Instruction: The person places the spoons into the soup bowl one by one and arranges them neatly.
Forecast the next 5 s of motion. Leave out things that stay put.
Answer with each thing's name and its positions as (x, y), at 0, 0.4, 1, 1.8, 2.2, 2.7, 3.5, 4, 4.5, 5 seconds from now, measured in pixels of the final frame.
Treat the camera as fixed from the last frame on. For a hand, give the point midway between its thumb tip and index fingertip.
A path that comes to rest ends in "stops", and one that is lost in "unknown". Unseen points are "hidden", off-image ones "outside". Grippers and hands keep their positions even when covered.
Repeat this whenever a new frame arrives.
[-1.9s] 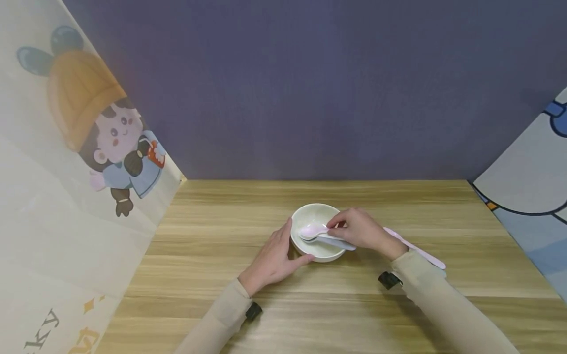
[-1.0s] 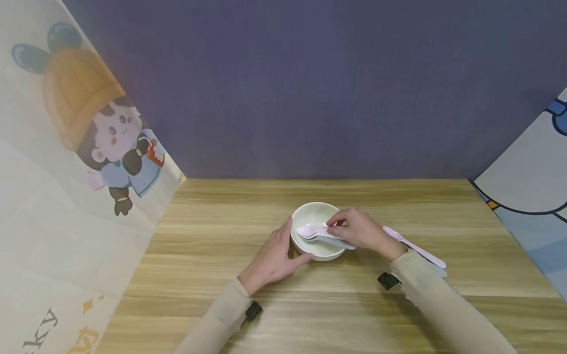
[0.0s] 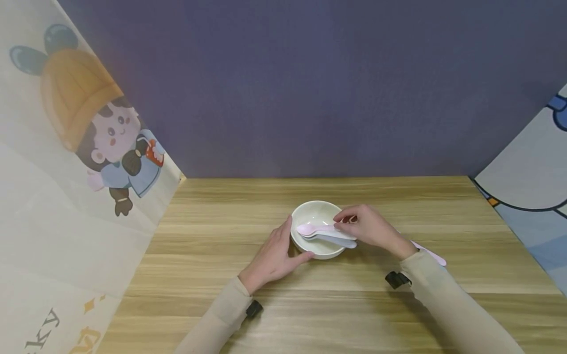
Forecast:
right hand: (338, 226) (345, 223) (352, 219) (363, 221) (370, 223) (378, 227) (391, 230) (400, 231) (408, 233) (410, 238)

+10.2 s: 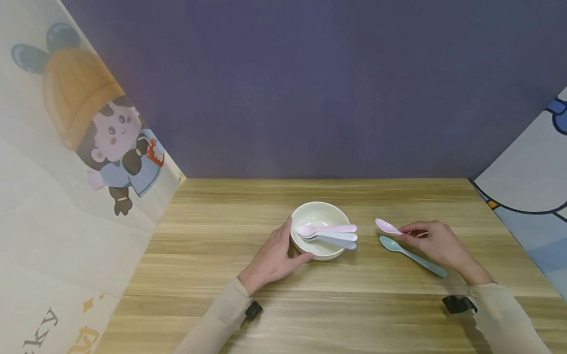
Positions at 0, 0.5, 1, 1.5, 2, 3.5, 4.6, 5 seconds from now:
pink plastic spoon: (408, 237) (404, 235) (402, 233) (396, 231) (393, 228) (377, 221) (357, 218) (351, 218)
right hand: (403, 237) (398, 234) (396, 233) (391, 231) (387, 228) (373, 221) (353, 219) (348, 218)

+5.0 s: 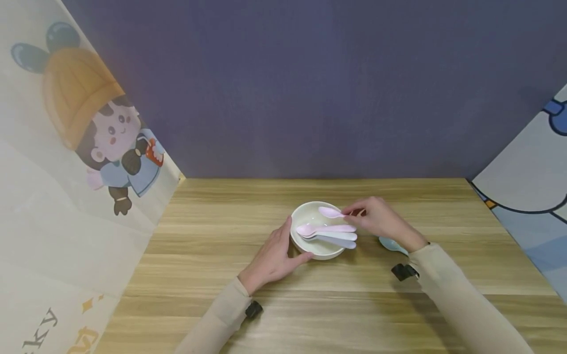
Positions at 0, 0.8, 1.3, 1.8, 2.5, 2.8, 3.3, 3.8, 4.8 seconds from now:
pink plastic spoon: (351, 217) (341, 219) (333, 221) (329, 224) stops
right hand: (347, 218) (337, 220) (331, 222) (327, 224) (324, 226) (325, 226) (328, 222) (337, 215) (359, 215)

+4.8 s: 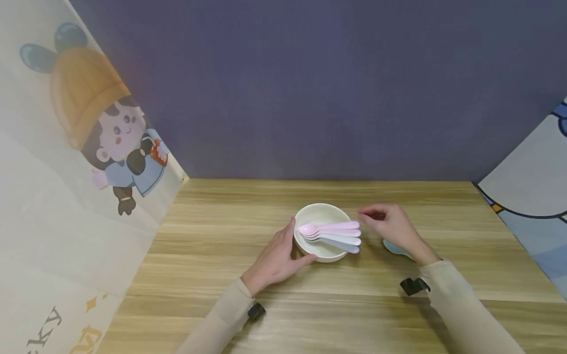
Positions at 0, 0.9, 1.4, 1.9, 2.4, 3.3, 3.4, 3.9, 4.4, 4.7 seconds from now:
right hand: (362, 217) (380, 228) (387, 233) (395, 239) (404, 245) (412, 257) stops

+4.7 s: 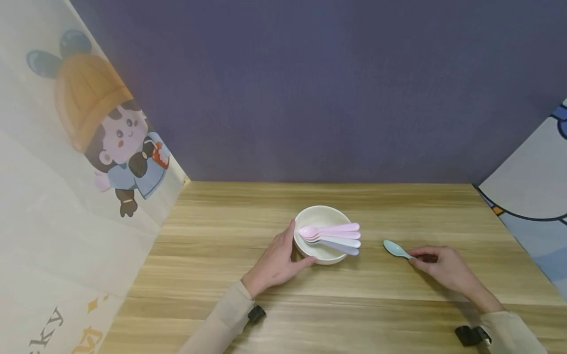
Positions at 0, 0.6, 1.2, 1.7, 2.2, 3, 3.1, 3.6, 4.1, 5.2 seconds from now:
teal plastic spoon: (416, 260) (416, 254) (416, 252) (414, 249) (410, 245) (404, 241) (402, 241) (398, 237) (394, 233) (389, 215)
right hand: (414, 260) (413, 255) (412, 252) (409, 249) (406, 245) (398, 241) (396, 240) (392, 236) (390, 231) (384, 215)

